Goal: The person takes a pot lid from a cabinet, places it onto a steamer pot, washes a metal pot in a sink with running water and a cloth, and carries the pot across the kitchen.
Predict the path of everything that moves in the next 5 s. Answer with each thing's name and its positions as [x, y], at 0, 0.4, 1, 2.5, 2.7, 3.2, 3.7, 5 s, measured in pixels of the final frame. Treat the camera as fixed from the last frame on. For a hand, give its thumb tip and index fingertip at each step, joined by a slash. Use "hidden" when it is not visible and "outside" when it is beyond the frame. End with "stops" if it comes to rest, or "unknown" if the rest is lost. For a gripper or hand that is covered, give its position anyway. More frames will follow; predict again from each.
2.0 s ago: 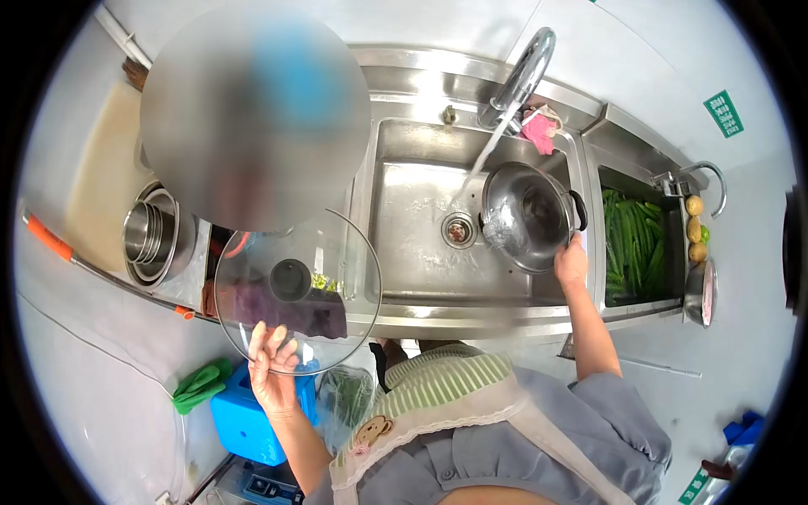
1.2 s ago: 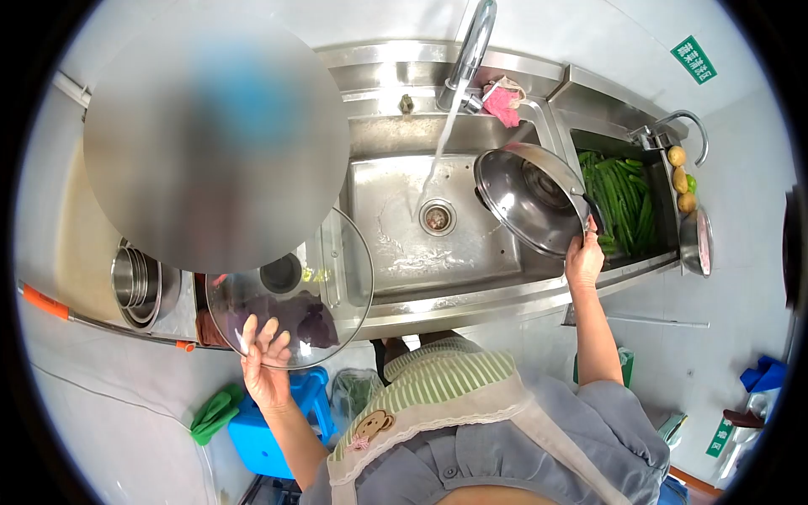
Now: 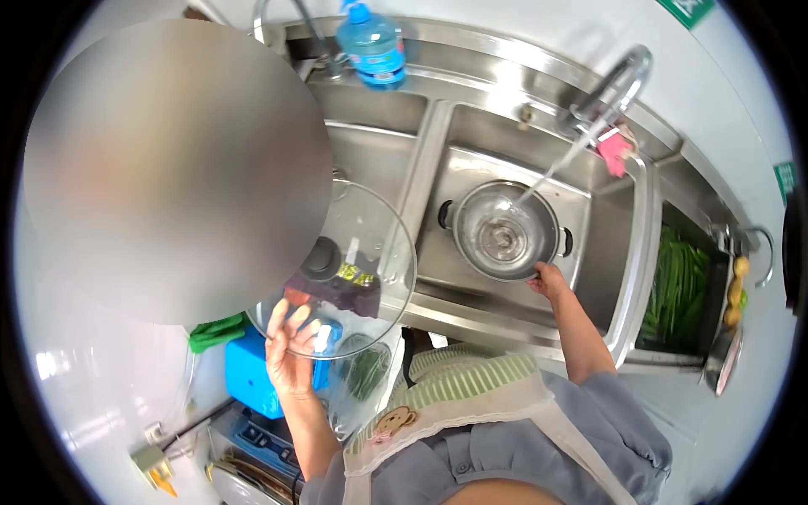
steel pot with black handles: [505, 230] [500, 224] [487, 227] stops
glass lid with black knob: [328, 268] [316, 275] [286, 292] [329, 300] [331, 304] [289, 362] [270, 438] outside
left hand: [277, 333]/[281, 301] [271, 341]/[276, 310] [247, 354]/[258, 328] [315, 315]/[300, 290] [315, 315]/[301, 297] [273, 376]/[259, 369] [253, 451]/[245, 449] outside
right hand: [534, 263]/[529, 269] [520, 258]/[515, 267] [449, 284]/[444, 286] [366, 319]/[356, 320] [367, 319]/[358, 321] [366, 355]/[364, 361] [321, 395]/[334, 403] [312, 407]/[323, 407]

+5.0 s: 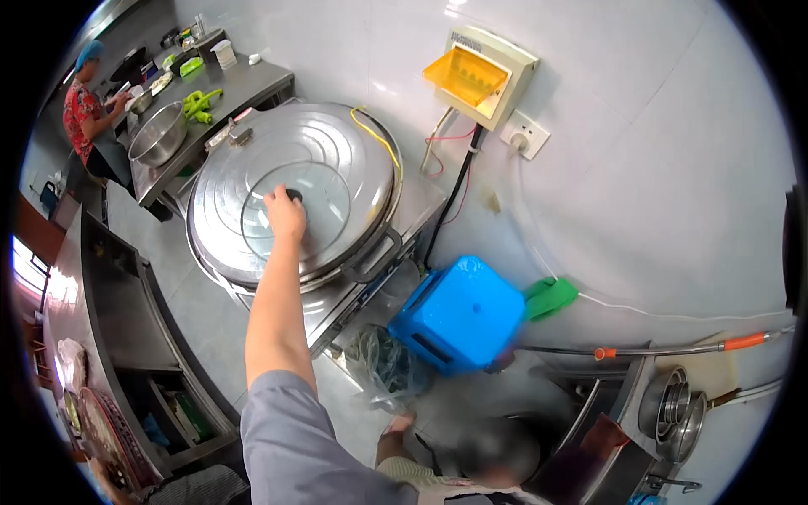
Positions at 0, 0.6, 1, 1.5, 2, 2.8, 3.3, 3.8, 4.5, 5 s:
left hand: [295, 199]/[284, 185] [538, 479]/[565, 459] [542, 472]/[569, 453] unknown
right hand: [495, 470]/[485, 474] [499, 450]/[477, 455] [535, 485]/[510, 483] [534, 504]/[527, 496] outside [578, 492]/[605, 484] [583, 493]/[609, 491] [583, 493]/[608, 490] [579, 488]/[607, 482] [586, 487]/[611, 481]

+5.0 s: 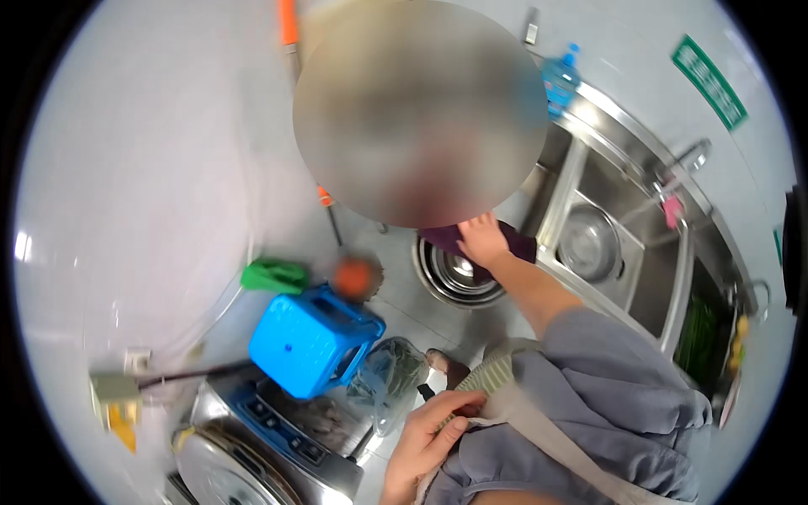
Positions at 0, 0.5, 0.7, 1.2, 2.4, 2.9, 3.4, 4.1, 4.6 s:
left hand: [468, 417]/[477, 396] [533, 369]/[533, 353] [545, 381]/[545, 356] [467, 448]/[473, 428] [373, 464]/[372, 461] [373, 444]/[368, 441] [405, 420]/[413, 414] [547, 336]/[545, 335] [546, 352]/[549, 342]
right hand: [463, 241]/[458, 206] [473, 226]/[465, 202] [467, 232]/[459, 206] [459, 258]/[448, 223] [443, 271]/[439, 237] [450, 262]/[444, 224] [453, 247]/[446, 210] unknown

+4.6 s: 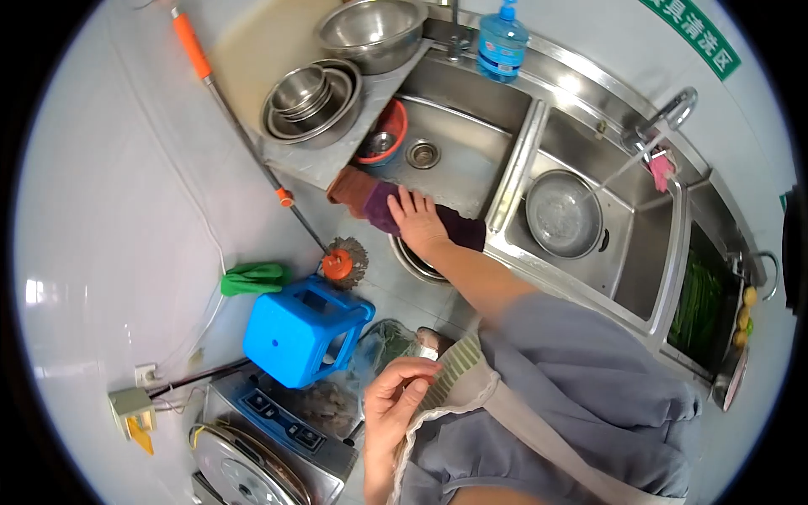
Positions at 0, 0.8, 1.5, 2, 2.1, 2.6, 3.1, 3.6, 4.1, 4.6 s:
left hand: [425, 380]/[431, 368] [450, 366]/[457, 359] [703, 301]/[708, 276] [520, 498]/[571, 442] [567, 365]/[588, 320] [543, 294]/[544, 286] [505, 335]/[520, 323] [495, 397]/[496, 390] [482, 365]/[485, 350] [505, 372]/[497, 353]
right hand: [405, 218]/[393, 195] [405, 232]/[401, 194] [573, 248]/[570, 245] [579, 264]/[576, 261] [581, 265]/[577, 261] [619, 237]/[615, 235] [580, 273]/[574, 276] [472, 337]/[464, 332] [522, 352]/[516, 349] [526, 333]/[509, 335]

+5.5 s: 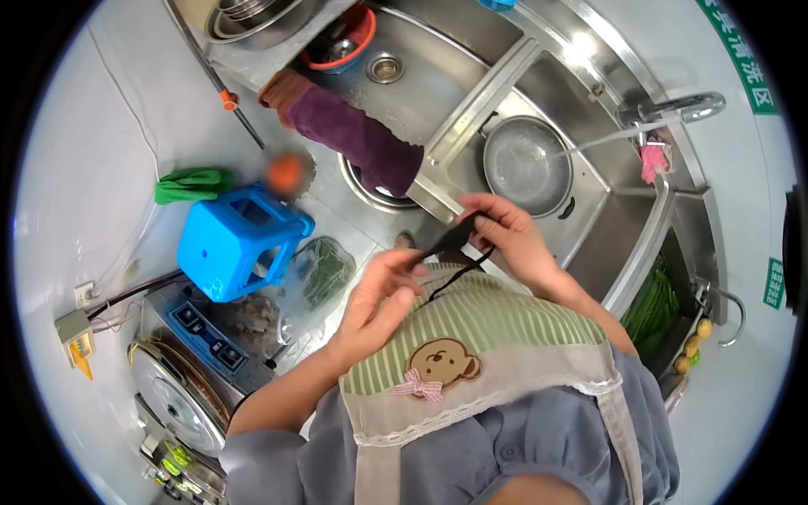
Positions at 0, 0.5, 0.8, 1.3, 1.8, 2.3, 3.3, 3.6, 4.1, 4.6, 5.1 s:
steel pot with black handles: [528, 167] [528, 167] [528, 167] [528, 167] [528, 167] [528, 167] [528, 167] [529, 167] [533, 175] [536, 183] [544, 186]
left hand: [416, 305]/[418, 262] [451, 385]/[480, 362] [464, 312]/[471, 303] [480, 308]/[473, 297] [484, 305]/[483, 295] [495, 293]/[489, 286] [512, 138]/[495, 124] [498, 123]/[480, 123] [491, 128]/[483, 128] [493, 136]/[488, 134] [499, 140]/[490, 136]
right hand: [477, 224]/[460, 208] [532, 205]/[499, 217] [515, 253]/[496, 266] [515, 308]/[510, 299] [515, 316]/[505, 309] [510, 297]/[512, 277] [607, 190]/[607, 192] [580, 195]/[569, 198] [584, 195]/[577, 201] [587, 202]/[581, 207] [599, 206]/[592, 211]

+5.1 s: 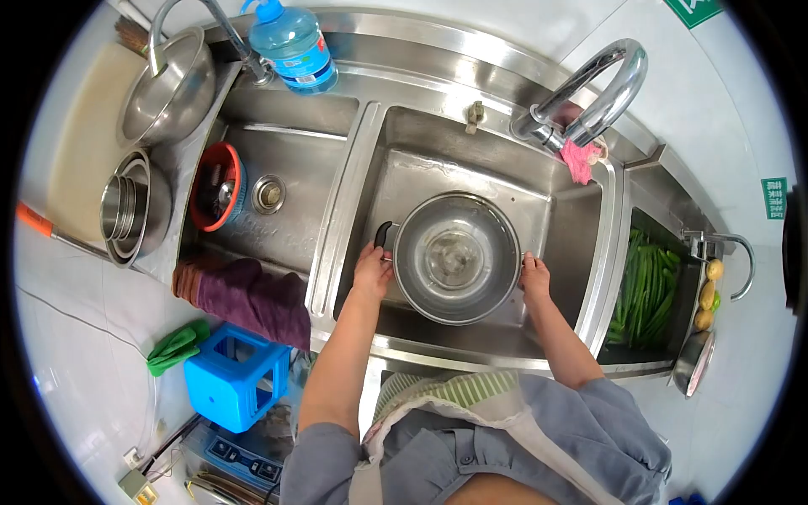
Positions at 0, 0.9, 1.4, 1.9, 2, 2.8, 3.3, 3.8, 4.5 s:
steel pot with black handles: [456, 259] [457, 270] [447, 273] [357, 316] [330, 334] [256, 477] outside outside outside
left hand: [379, 247]/[374, 241] [367, 266]/[360, 253] [339, 283]/[335, 265] [254, 363]/[251, 340] [243, 385]/[237, 364] outside outside outside outside
right hand: [528, 251]/[522, 260] [537, 255]/[531, 267] [543, 253]/[535, 264] [468, 259]/[463, 273] [432, 268]/[430, 285] [227, 424]/[238, 430] outside outside outside

